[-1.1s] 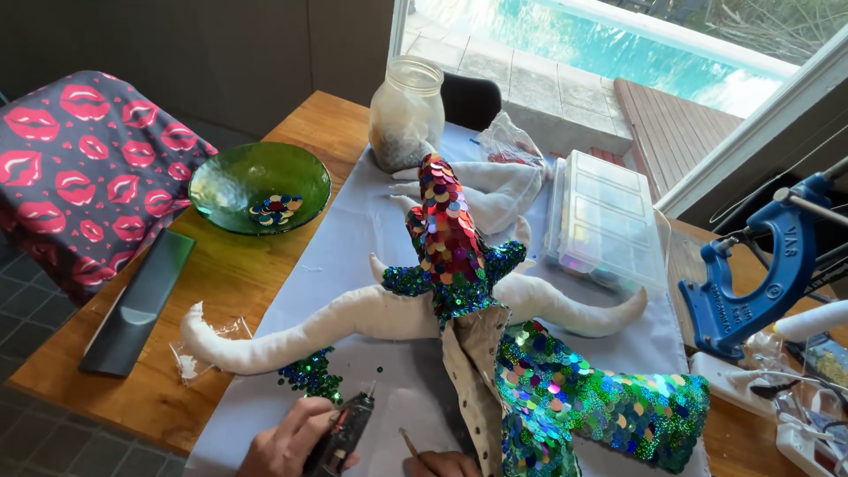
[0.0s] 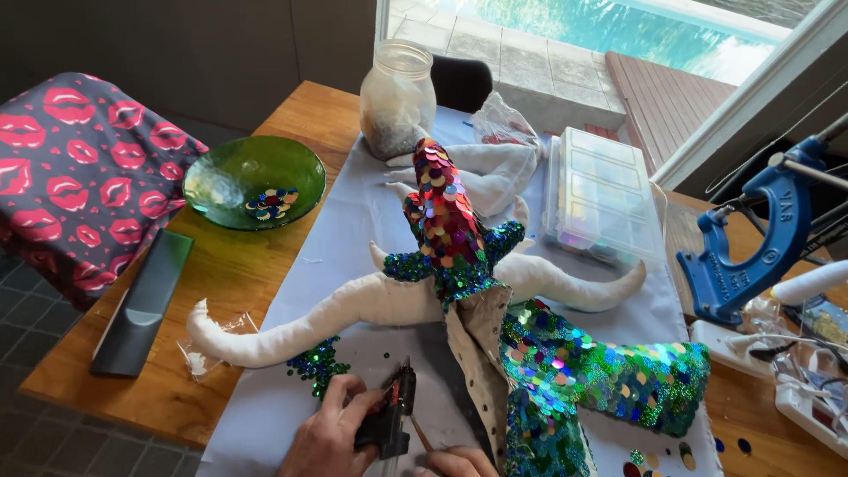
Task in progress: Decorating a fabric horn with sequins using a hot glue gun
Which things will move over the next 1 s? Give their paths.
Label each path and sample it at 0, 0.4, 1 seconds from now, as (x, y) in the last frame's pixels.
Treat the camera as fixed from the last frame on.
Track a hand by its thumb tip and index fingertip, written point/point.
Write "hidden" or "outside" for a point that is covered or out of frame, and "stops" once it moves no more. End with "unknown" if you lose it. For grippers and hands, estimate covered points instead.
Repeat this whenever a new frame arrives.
thin wooden stick tool: (423, 437) (426, 445) (432, 454)
right hand: (413, 469)/outside outside outside

